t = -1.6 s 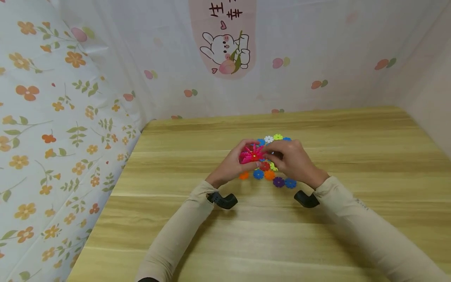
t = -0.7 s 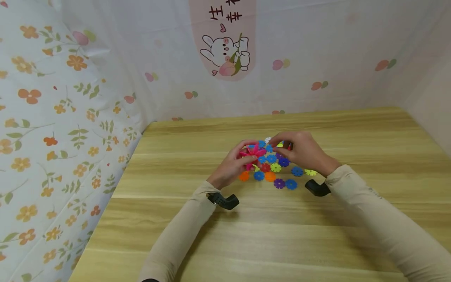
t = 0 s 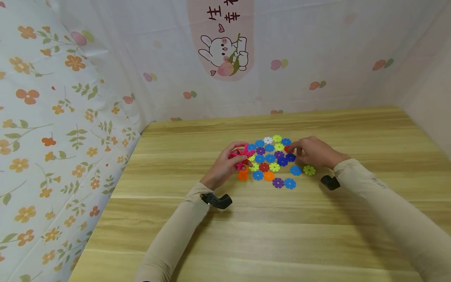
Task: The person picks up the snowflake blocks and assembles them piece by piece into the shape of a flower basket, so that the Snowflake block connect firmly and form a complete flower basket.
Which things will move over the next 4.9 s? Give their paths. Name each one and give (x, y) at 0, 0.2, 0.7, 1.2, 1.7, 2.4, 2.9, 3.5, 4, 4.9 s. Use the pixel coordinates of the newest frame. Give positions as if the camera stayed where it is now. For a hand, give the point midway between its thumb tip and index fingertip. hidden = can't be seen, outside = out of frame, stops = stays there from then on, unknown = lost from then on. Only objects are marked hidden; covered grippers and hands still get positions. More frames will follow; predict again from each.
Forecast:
pink snowflake block assembly: (242, 158) (242, 158) (244, 159) (244, 159) (244, 159) (247, 160) (247, 159) (246, 160) (249, 160) (252, 160)
dark blue snowflake block: (290, 157) (290, 157) (290, 156) (286, 152) (287, 154) (290, 153) (285, 154) (274, 159) (262, 161) (259, 160)
right hand: (296, 158) (293, 159) (292, 158) (290, 155) (288, 155) (291, 155) (288, 154) (278, 161) (267, 163) (264, 161)

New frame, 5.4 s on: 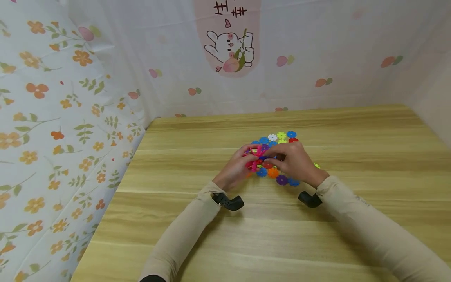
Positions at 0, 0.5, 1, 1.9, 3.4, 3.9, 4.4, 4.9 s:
pink snowflake block assembly: (255, 158) (251, 160) (246, 159) (248, 161) (256, 158) (257, 156) (260, 156) (255, 157)
dark blue snowflake block: (286, 159) (286, 159) (287, 159) (288, 158) (264, 153) (265, 153) (268, 152) (264, 152)
right hand: (267, 161) (280, 151) (288, 170) (288, 160) (271, 160) (270, 157) (271, 158) (269, 163)

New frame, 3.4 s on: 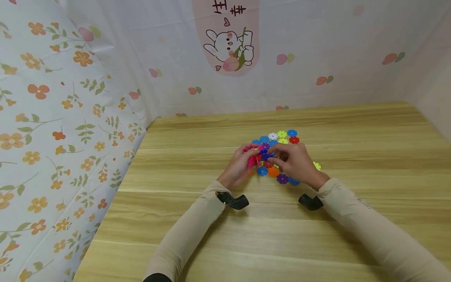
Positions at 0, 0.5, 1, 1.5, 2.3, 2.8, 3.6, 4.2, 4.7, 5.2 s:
light blue snowflake block: (300, 167) (300, 167) (300, 167) (300, 167) (300, 167) (300, 167) (301, 166) (298, 164) (288, 158) (278, 150)
right hand: (271, 159) (270, 156) (271, 156) (269, 162) (271, 164) (288, 158) (302, 169) (299, 168) (289, 159) (279, 150)

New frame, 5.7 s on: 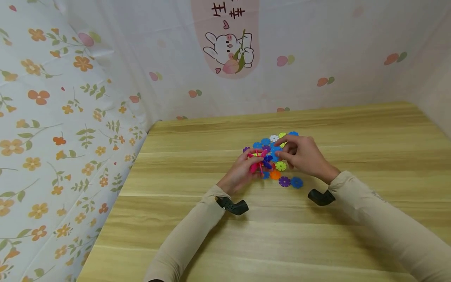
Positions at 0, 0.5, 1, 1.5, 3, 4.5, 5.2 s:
light blue snowflake block: (276, 152) (274, 151) (272, 151) (264, 150) (255, 148) (258, 148) (249, 148)
light blue snowflake block: (297, 183) (297, 183) (297, 183) (297, 183) (289, 165) (268, 154) (259, 148)
right hand: (278, 152) (275, 152) (273, 153) (284, 163) (292, 166) (273, 155) (272, 149)

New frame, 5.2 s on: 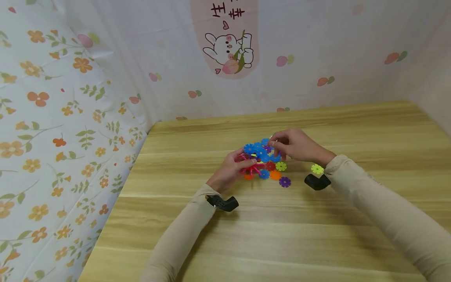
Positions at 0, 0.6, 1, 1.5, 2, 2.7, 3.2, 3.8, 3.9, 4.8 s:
light blue snowflake block: (249, 149) (245, 151) (246, 151) (247, 152) (247, 150) (247, 150) (249, 150) (239, 154) stops
light blue snowflake block: (259, 148) (256, 148) (258, 148) (257, 148) (257, 148) (256, 148) (257, 148) (248, 148) (247, 147) (246, 151)
light blue snowflake block: (275, 157) (275, 157) (274, 156) (277, 153) (271, 155) (266, 155) (266, 152) (255, 148) stops
left hand: (259, 155) (257, 161) (259, 160) (261, 160) (261, 160) (264, 160) (268, 159) (257, 156) stops
right hand: (272, 149) (275, 159) (276, 157) (281, 154) (276, 155) (274, 155) (275, 157) (278, 168) (279, 171) (274, 176)

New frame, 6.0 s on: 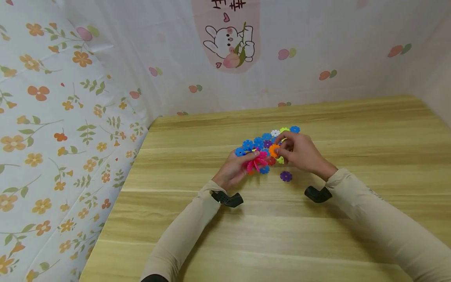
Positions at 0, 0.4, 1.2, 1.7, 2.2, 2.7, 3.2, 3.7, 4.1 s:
orange snowflake block: (274, 150) (271, 149) (271, 149) (269, 149) (269, 149) (270, 147) (268, 149) (269, 149) (261, 148)

